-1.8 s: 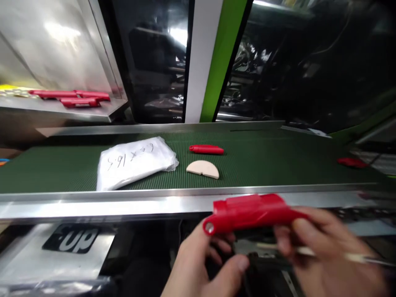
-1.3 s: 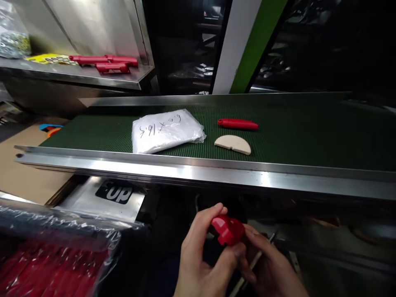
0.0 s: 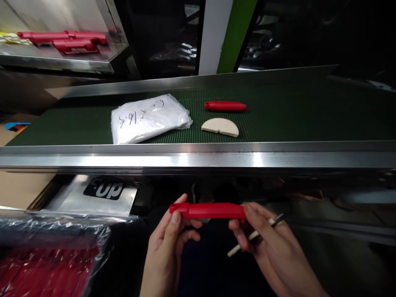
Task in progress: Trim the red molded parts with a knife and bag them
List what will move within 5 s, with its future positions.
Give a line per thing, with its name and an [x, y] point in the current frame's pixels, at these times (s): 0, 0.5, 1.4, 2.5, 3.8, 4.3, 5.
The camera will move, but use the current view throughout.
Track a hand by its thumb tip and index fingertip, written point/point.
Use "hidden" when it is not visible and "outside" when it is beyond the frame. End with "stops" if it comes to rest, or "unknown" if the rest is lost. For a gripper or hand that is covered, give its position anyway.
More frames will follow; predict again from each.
red molded plastic part: [208, 211] [203, 210] [204, 213] [203, 251] [196, 253] [186, 238] [187, 242]
thin cream-handled trimming knife: [255, 234] [266, 233] [263, 229] [243, 202] [234, 224] [236, 254] [239, 240]
left hand: [178, 209]/[184, 197] [184, 220]/[170, 193] [188, 227]/[169, 199] [209, 228]/[205, 208] [188, 217]/[198, 212] [181, 204]/[192, 200] [184, 203]/[192, 199]
right hand: [244, 209]/[236, 219] [247, 218]/[235, 211] [247, 213]/[236, 205] [228, 209]/[224, 186] [235, 235]/[210, 222] [231, 263]/[208, 257] [242, 250]/[214, 241]

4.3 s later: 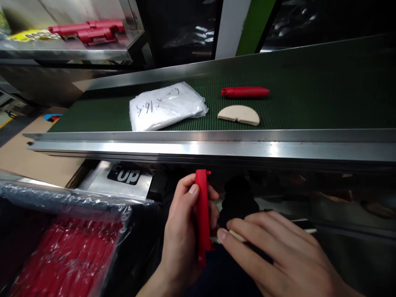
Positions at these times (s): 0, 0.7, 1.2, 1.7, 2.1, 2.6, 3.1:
red molded plastic part: [203, 217] [204, 221] [209, 226] [211, 230] [213, 231] [216, 236] [219, 241]
thin cream-handled trimming knife: [254, 237] [258, 224] [265, 202] [263, 203] [263, 202] [263, 208] [269, 195]
left hand: [198, 186]/[208, 184] [201, 185]/[209, 183] [230, 216]/[210, 201] [233, 220]/[212, 204] [232, 225]/[218, 210] [227, 229]/[231, 211] [219, 235]/[231, 221]
right hand: [249, 244]/[224, 237] [261, 235]/[232, 222] [261, 213]/[238, 199] [263, 215]/[237, 200] [266, 215]/[242, 202] [259, 220]/[238, 205] [265, 205]/[247, 191]

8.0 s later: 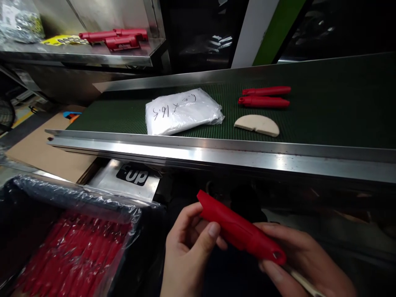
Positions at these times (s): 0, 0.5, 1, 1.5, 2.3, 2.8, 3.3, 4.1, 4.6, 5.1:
red molded plastic part: [240, 229] [239, 233] [239, 227] [241, 223] [239, 220] [242, 228] [247, 233] [238, 218] [240, 220] [225, 258]
thin cream-handled trimming knife: hidden hidden hidden [318, 281] [324, 273] [319, 262] [314, 258] [309, 248] [313, 253] [267, 229]
left hand: [219, 220]/[209, 207] [197, 203]/[199, 204] [206, 213]/[197, 195] [212, 212]/[200, 195] [216, 212]/[202, 197] [215, 218]/[217, 217] [228, 226]/[235, 227] [205, 208]/[205, 202] [203, 207]/[206, 198] [227, 226]/[230, 216]

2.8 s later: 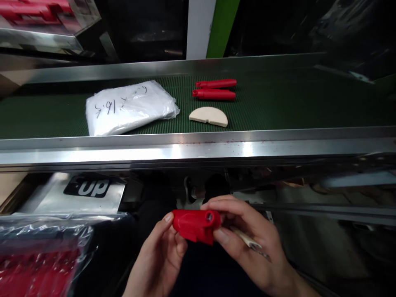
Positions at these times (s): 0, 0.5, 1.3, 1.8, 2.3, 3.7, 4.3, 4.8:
red molded plastic part: [196, 224] [201, 228] [192, 215] [193, 217] [174, 263] [180, 270] [173, 262] [164, 250]
thin cream-handled trimming knife: [249, 241] [246, 238] [249, 227] [249, 232] [212, 221] [212, 220] [217, 250] [217, 276]
left hand: [176, 219]/[176, 217] [189, 224]/[195, 223] [157, 214]/[159, 206] [155, 213]/[161, 201] [177, 228]/[183, 216] [172, 227]/[188, 225] [166, 216]/[182, 212] [159, 204]/[174, 200]
right hand: [216, 233]/[211, 212] [215, 232]/[209, 214] [222, 217]/[217, 201] [221, 229]/[216, 215] [217, 227]/[198, 215] [219, 236]/[192, 223] [214, 262]/[188, 252] [209, 293]/[187, 287]

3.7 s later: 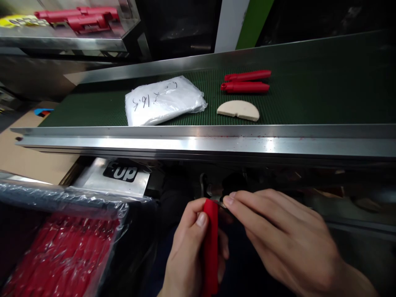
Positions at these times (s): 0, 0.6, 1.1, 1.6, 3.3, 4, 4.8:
red molded plastic part: [210, 246] [205, 237] [198, 225] [206, 232] [224, 248] [225, 261] [198, 240]
thin cream-handled trimming knife: [244, 206] [249, 235] [249, 257] [260, 206] [272, 201] [279, 198] [260, 235]
left hand: [203, 208]/[216, 209] [199, 197]/[212, 197] [193, 185]/[205, 184] [229, 221]/[214, 207] [221, 223]/[247, 227] [224, 229]/[260, 248] [195, 195]/[218, 192]
right hand: [250, 222]/[224, 205] [245, 244]/[219, 231] [241, 269]/[218, 260] [262, 220]/[232, 204] [274, 208]/[254, 196] [273, 223]/[241, 218] [269, 242]/[244, 240]

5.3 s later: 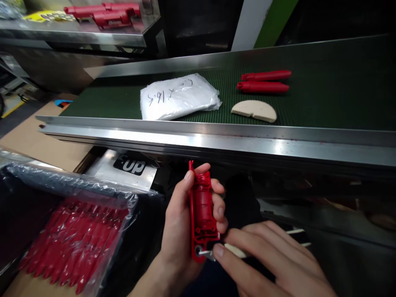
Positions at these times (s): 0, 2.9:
red molded plastic part: [203, 210] [148, 167]
left hand: [192, 174]/[210, 167] [156, 149]/[157, 143]
right hand: [239, 252]/[214, 252] [180, 78]/[190, 90]

